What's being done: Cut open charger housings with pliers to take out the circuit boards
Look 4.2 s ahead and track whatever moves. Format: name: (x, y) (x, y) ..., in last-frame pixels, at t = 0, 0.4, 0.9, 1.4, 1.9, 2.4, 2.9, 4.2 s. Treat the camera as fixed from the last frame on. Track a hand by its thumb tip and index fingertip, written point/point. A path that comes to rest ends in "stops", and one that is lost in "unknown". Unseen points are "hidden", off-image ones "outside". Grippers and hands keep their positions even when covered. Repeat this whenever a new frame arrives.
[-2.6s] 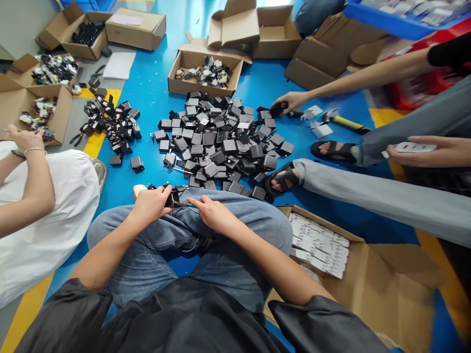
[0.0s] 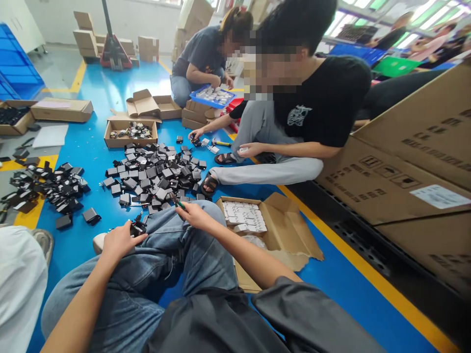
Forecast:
green-handled cutting pliers: (177, 203) (180, 212) (203, 205) (202, 207) (201, 210) (204, 212) (181, 229) (165, 252)
black charger housing: (137, 229) (136, 232) (134, 229) (138, 222) (167, 210) (164, 216) (156, 224) (147, 248)
left hand: (145, 234)/(131, 228) (144, 234)/(132, 228) (145, 228)/(133, 220) (145, 224)/(135, 215) (174, 213)/(162, 199) (171, 220)/(160, 205) (163, 231)/(151, 211) (145, 256)/(145, 240)
right hand: (174, 209)/(178, 215) (181, 218)/(185, 223) (200, 214)/(197, 218) (202, 215)/(198, 221) (201, 216)/(198, 222) (205, 218)/(198, 222) (186, 241)/(181, 246) (176, 255)/(175, 252)

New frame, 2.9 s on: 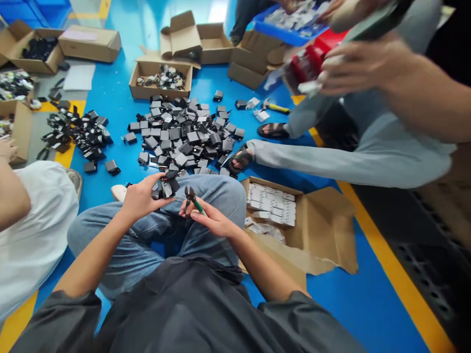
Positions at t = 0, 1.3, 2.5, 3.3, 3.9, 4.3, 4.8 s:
green-handled cutting pliers: (191, 199) (172, 214) (210, 262) (207, 160) (260, 140) stops
black charger housing: (166, 187) (155, 206) (148, 275) (146, 178) (150, 187) (153, 191) (154, 193)
charger circuit board with white top: hidden hidden (168, 261) (204, 128) (234, 139) (233, 140) hidden
left hand: (173, 196)/(164, 173) (152, 214)/(155, 199) (133, 269)/(129, 239) (156, 183)/(143, 170) (156, 188)/(147, 175) (159, 193)/(152, 179) (160, 196)/(155, 181)
right hand: (194, 213)/(188, 215) (182, 221)/(182, 217) (237, 251)/(230, 250) (210, 169)/(204, 163) (255, 130)/(249, 132) (251, 132)/(246, 134) (250, 131)/(246, 133)

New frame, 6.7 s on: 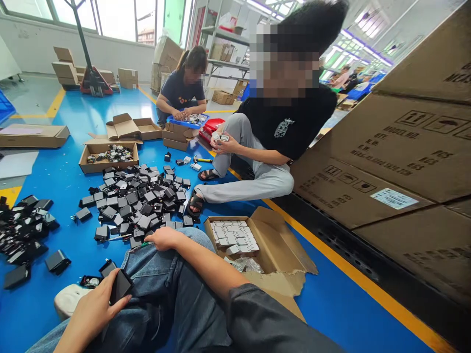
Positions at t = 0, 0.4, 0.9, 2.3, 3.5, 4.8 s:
green-handled cutting pliers: (141, 245) (141, 245) (143, 244) (154, 210) hidden (135, 238)
black charger housing: (121, 286) (121, 286) (120, 286) (114, 264) hidden hidden
black charger housing: hidden hidden hidden (212, 176) (180, 199) (103, 275)
left hand: (124, 293)/(118, 269) (125, 293)/(118, 269) (125, 292)/(118, 269) (121, 268)/(111, 253) (185, 206)/(182, 195) (102, 257)/(102, 257)
right hand: (156, 244)/(145, 241) (156, 244)/(144, 241) (156, 244)/(145, 241) (156, 219)/(149, 214) unknown

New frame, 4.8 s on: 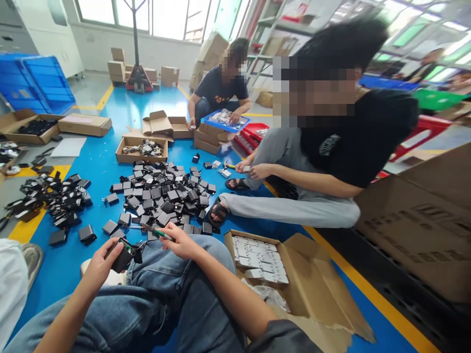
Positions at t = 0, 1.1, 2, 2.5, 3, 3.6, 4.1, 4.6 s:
green-handled cutting pliers: (155, 231) (161, 227) (154, 218) (137, 245) (136, 246) (144, 251) (151, 291) (231, 224)
black charger housing: (123, 258) (123, 257) (124, 243) (110, 256) (111, 258) (116, 258) (118, 312) outside
charger circuit board with white top: hidden hidden hidden hidden hidden hidden (127, 309) (199, 214)
left hand: (124, 242)/(123, 241) (127, 244)/(123, 241) (111, 238)/(118, 238) (108, 237)/(115, 242) (114, 239)/(118, 243) (129, 258)/(127, 251) (135, 341)/(137, 297) outside
right hand: (160, 239)/(151, 231) (163, 232)/(156, 223) (148, 229)/(139, 224) (152, 244)/(137, 238) (156, 243)/(137, 237) (158, 249)/(148, 241) (166, 280)/(166, 279) (222, 234)/(232, 228)

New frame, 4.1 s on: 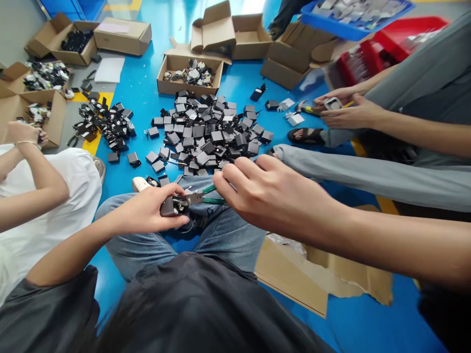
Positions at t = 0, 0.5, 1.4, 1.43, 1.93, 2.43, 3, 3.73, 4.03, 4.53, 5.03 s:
green-handled cutting pliers: (204, 196) (304, 161) (204, 171) (206, 172) (208, 167) (212, 166) (219, 163) (244, 158) (263, 146) (248, 150) (185, 153)
black charger housing: (172, 206) (127, 235) (171, 177) (173, 178) (176, 167) (180, 106) hidden hidden hidden hidden hidden
charger circuit board with white top: (182, 204) (258, 147) (185, 164) (187, 164) (190, 158) (186, 88) hidden hidden hidden hidden hidden
white charger housing: (333, 105) (333, 105) (333, 105) (333, 105) (333, 105) (333, 105) (333, 105) (273, 195) (279, 182) (214, 136) (159, 153)
left hand: (188, 223)/(187, 201) (142, 236)/(138, 224) (185, 163)/(180, 165) (187, 163)/(182, 166) (191, 159)/(181, 159) (189, 86)/(182, 96) (233, 150)/(227, 150) (249, 199)/(264, 204) (263, 191)/(280, 184) (214, 148)/(210, 125) (163, 166)/(160, 142)
right hand: (223, 190)/(217, 192) (286, 169)/(299, 167) (214, 176)/(211, 168) (217, 175)/(214, 165) (222, 173)/(213, 163) (226, 174)/(216, 159) (233, 172)/(223, 156) (241, 162)/(239, 145) (265, 150)/(252, 141) (247, 155)/(236, 150) (189, 158)/(178, 154)

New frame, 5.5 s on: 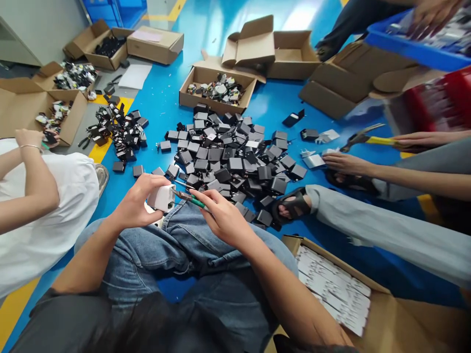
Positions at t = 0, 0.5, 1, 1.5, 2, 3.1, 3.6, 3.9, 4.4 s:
green-handled cutting pliers: (190, 198) (189, 197) (191, 201) (220, 345) outside (239, 303) outside outside outside
white charger housing: (162, 198) (174, 197) (201, 223) hidden hidden hidden hidden hidden hidden
right hand: (202, 207)/(190, 190) (205, 207)/(195, 189) (198, 210)/(200, 204) outside outside/(436, 348) outside/(195, 293) unknown

